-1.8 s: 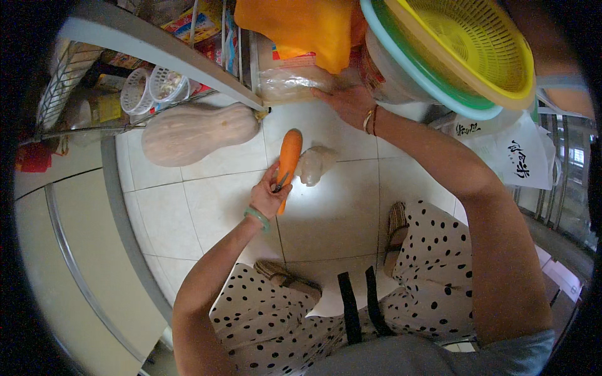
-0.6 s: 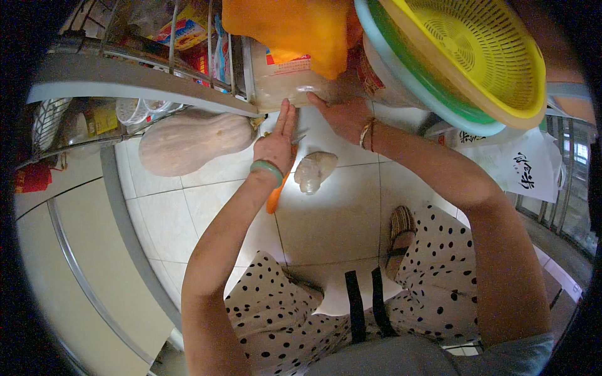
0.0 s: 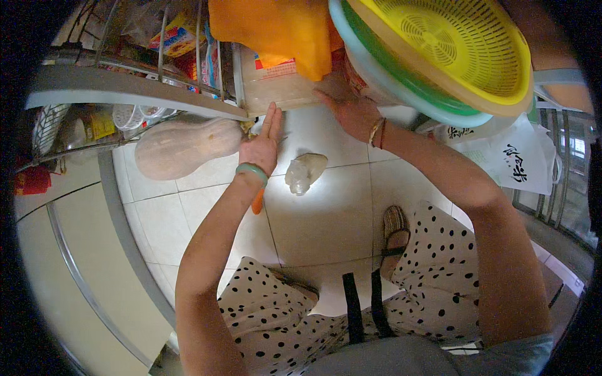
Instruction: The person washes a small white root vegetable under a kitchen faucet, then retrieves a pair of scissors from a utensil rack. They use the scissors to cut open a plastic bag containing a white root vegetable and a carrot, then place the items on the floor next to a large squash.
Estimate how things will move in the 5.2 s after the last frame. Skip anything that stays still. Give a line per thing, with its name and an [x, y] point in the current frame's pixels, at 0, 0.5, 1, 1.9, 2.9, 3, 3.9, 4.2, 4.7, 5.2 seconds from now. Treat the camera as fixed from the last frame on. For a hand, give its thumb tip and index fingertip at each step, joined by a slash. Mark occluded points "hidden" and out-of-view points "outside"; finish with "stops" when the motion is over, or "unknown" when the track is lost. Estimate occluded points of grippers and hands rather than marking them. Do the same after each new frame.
clear plastic bag: [283, 93] [284, 93] [278, 95] [279, 98] [280, 96] [285, 93] [278, 95] [277, 93] [271, 93] [271, 91]
left hand: [266, 143]/[274, 109] [270, 143]/[278, 108] [263, 151]/[265, 115] [262, 151]/[261, 118] [262, 149]/[261, 120] [264, 149]/[264, 118] [276, 147]/[261, 114] [276, 144]/[260, 114] [274, 145]/[259, 116] [262, 150]/[258, 121]
right hand: [334, 106]/[314, 85] [331, 107]/[312, 86] [318, 104]/[305, 82] [328, 124]/[320, 116] [339, 133]/[322, 105] [336, 114]/[325, 84] [296, 115]/[281, 99] [284, 113]/[271, 97] [280, 104]/[262, 87] [277, 105]/[256, 94]

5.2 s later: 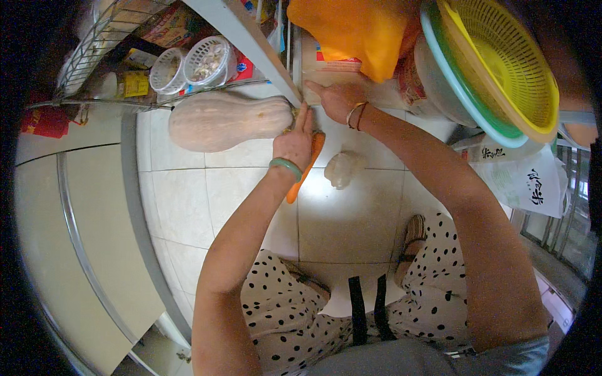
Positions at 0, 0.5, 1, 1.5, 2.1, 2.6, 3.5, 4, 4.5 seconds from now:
left hand: [306, 138]/[307, 110] [285, 140]/[295, 119] [273, 160]/[286, 143] [274, 164]/[285, 144] [273, 163]/[288, 143] [280, 148]/[286, 133] [320, 142]/[308, 109] [308, 140]/[303, 103] [307, 134]/[305, 98]
right hand: [328, 98]/[309, 82] [317, 128]/[303, 114] [277, 115]/[281, 100] [272, 100]/[280, 96] [287, 117]/[292, 116] [321, 114]/[314, 112] [329, 87]/[316, 69] [337, 107]/[310, 95] [293, 42]/[292, 24]

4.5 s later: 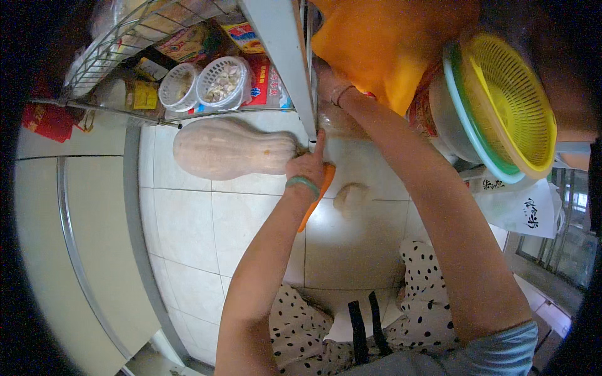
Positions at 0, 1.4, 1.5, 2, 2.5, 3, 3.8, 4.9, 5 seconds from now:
black-handled scissors: hidden [317, 178] [316, 178] [316, 181] [307, 181] [309, 198] [319, 191] stops
left hand: [318, 166]/[318, 129] [318, 182]/[315, 174] [316, 183]/[314, 175] [320, 182]/[318, 173] [307, 185]/[304, 179] [317, 181]/[311, 176] [327, 177]/[322, 168] [321, 185]/[316, 172] [323, 186]/[319, 172]
right hand: [309, 72]/[308, 53] [348, 145]/[339, 147] [344, 146]/[337, 148] [336, 165]/[340, 167] [344, 155]/[348, 157] [345, 147]/[336, 136] [333, 104]/[317, 90] [329, 97]/[317, 92] [327, 97]/[318, 93]

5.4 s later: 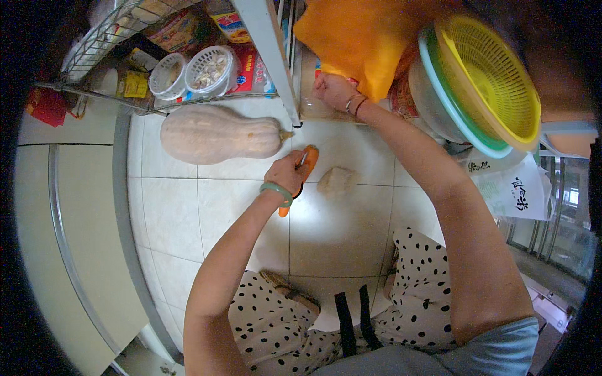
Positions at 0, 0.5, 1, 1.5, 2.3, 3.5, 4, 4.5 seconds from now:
black-handled scissors: [300, 175] [296, 175] [307, 163] [303, 146] [368, 191] hidden hidden hidden
left hand: [307, 164]/[304, 155] [305, 165]/[297, 159] [310, 155]/[310, 148] [296, 129]/[297, 130] [353, 185]/[363, 183] unknown
right hand: [315, 93]/[318, 91] [315, 143]/[328, 140] [317, 140]/[317, 145] [300, 153]/[301, 155] [376, 196]/[371, 193] unknown

